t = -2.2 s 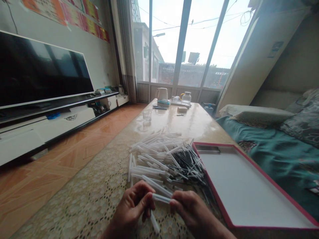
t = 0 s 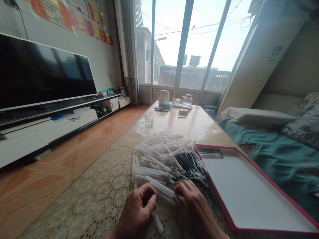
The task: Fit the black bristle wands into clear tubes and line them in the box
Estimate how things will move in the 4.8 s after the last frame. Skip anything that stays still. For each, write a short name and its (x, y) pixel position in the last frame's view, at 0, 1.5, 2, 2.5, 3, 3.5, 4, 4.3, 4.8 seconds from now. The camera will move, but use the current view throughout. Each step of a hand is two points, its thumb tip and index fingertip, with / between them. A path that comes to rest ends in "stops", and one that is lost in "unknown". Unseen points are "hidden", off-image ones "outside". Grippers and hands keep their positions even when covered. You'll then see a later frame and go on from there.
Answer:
clear plastic tube: hidden (143, 182) (151, 191) (144, 180) (147, 185) stops
thin black wand: hidden (166, 188) (175, 198) hidden hidden hidden hidden hidden hidden
left hand: (160, 195)/(159, 203) (150, 181)/(151, 183) (162, 193)/(165, 193) (146, 182)/(148, 179) (153, 184)/(155, 185) stops
right hand: (178, 194)/(177, 199) (178, 193)/(173, 197) (174, 196)/(174, 185) (189, 181)/(189, 186) (186, 194)/(184, 195) (206, 187)/(202, 192) (207, 184)/(200, 187) (202, 183)/(195, 183) (204, 187)/(199, 191)

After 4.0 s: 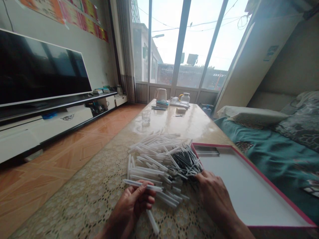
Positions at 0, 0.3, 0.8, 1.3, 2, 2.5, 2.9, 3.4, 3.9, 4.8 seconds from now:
clear plastic tube: (143, 185) (143, 186) (143, 186) (143, 187) (147, 189) (148, 190) stops
left hand: (150, 185)/(151, 186) (151, 185)/(152, 186) (151, 185)/(151, 186) (150, 186)/(152, 187) (154, 190)/(156, 189) (155, 191)/(158, 191) stops
right hand: (203, 183)/(196, 186) (198, 182)/(191, 182) (200, 186)/(195, 190) (194, 181)/(192, 186) (170, 197)/(169, 198) (171, 191)/(171, 208) (172, 191)/(172, 208) (169, 194)/(170, 206) stops

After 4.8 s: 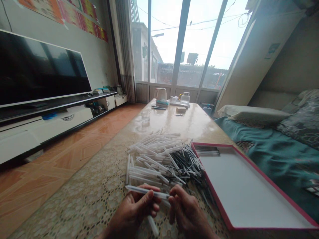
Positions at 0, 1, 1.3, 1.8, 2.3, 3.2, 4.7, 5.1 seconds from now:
clear plastic tube: (148, 193) (168, 174) (173, 175) (173, 175) (173, 175) (186, 173) (165, 188) (164, 193)
small clear cap: hidden hidden hidden hidden (155, 188) hidden (149, 186) hidden
left hand: (156, 192)/(158, 192) (152, 198)/(164, 189) (152, 198)/(162, 195) (152, 202)/(163, 196) (151, 190)/(154, 185) (154, 194)/(159, 185) (152, 186)/(151, 188) (154, 192)/(154, 192)
right hand: (170, 196)/(171, 206) (181, 187)/(176, 190) (181, 186)/(178, 190) (182, 187)/(178, 189) (181, 187)/(178, 189) (180, 182)/(180, 191) (179, 191)/(173, 192) (176, 196)/(172, 195)

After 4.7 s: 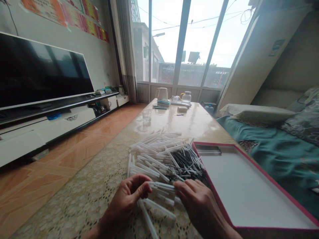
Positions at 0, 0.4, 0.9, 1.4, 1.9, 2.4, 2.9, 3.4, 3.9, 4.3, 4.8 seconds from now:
clear plastic tube: (164, 186) (163, 191) (165, 199) (210, 153) (210, 158) (204, 154) (210, 156) stops
clear plastic tube: (149, 221) (149, 221) (149, 221) (149, 221) (149, 221) (149, 221) (149, 221) (153, 220) (143, 179) (145, 182) (147, 184)
thin black wand: hidden hidden hidden hidden hidden hidden (170, 176) (177, 176) (175, 180) (173, 182) (171, 184)
left hand: (152, 185)/(151, 186) (154, 190)/(154, 190) (153, 199)/(155, 199) (147, 183)/(148, 171) (147, 183)/(149, 175) (151, 190)/(154, 187) (146, 195)/(152, 195) (149, 211)/(154, 217) (141, 182)/(145, 179) (142, 184)/(147, 182) (143, 185)/(149, 185)
right hand: (179, 190)/(173, 190) (176, 195)/(172, 193) (172, 202)/(176, 215) (217, 160)/(213, 159) (217, 157)/(213, 158) (205, 154)/(203, 155) (181, 179)/(179, 182) (189, 174)/(188, 177) (194, 184)/(192, 188) (192, 185)/(190, 189) (190, 186)/(189, 191)

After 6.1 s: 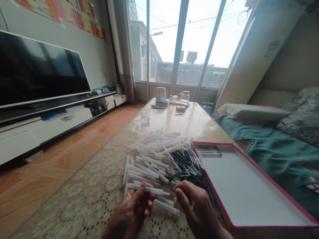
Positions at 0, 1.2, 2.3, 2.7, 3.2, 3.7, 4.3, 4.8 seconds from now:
clear plastic tube: (145, 189) (147, 191) (146, 191) (146, 191) (147, 192) (147, 191) (148, 192) (149, 194)
left hand: (147, 185)/(147, 189) (152, 188)/(152, 190) (152, 189)/(154, 189) (153, 189)/(154, 189) (154, 190)/(155, 190) (155, 190)/(156, 190) (155, 190)/(156, 191) (156, 195)/(158, 195)
right hand: (177, 191)/(178, 198) (175, 186)/(173, 189) (168, 191)/(169, 202) (168, 193)/(170, 201) (168, 193)/(171, 207) (168, 192)/(171, 205) (169, 192)/(172, 208) (169, 188)/(170, 210)

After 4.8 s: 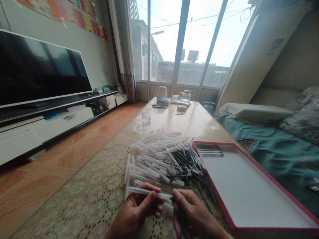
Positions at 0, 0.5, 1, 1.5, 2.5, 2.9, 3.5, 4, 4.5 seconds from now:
clear plastic tube: (150, 193) (149, 192) (167, 174) (173, 168) (164, 177) (164, 183) (163, 185) (163, 198) (169, 183)
small clear cap: hidden hidden hidden hidden (143, 177) (144, 178) (147, 183) hidden hidden
left hand: (158, 194)/(160, 194) (157, 192)/(159, 192) (161, 201)/(165, 196) (160, 210)/(170, 207) (147, 179)/(144, 177) (145, 179)/(143, 172) (151, 182)/(149, 183) (158, 197)/(157, 198) (158, 193)/(157, 181)
right hand: (170, 188)/(171, 210) (169, 190)/(172, 208) (177, 183)/(175, 189) (182, 178)/(181, 184) (180, 185)/(179, 192) (180, 188)/(180, 195) (178, 191)/(179, 199) (174, 204)/(176, 211) (179, 187)/(182, 200)

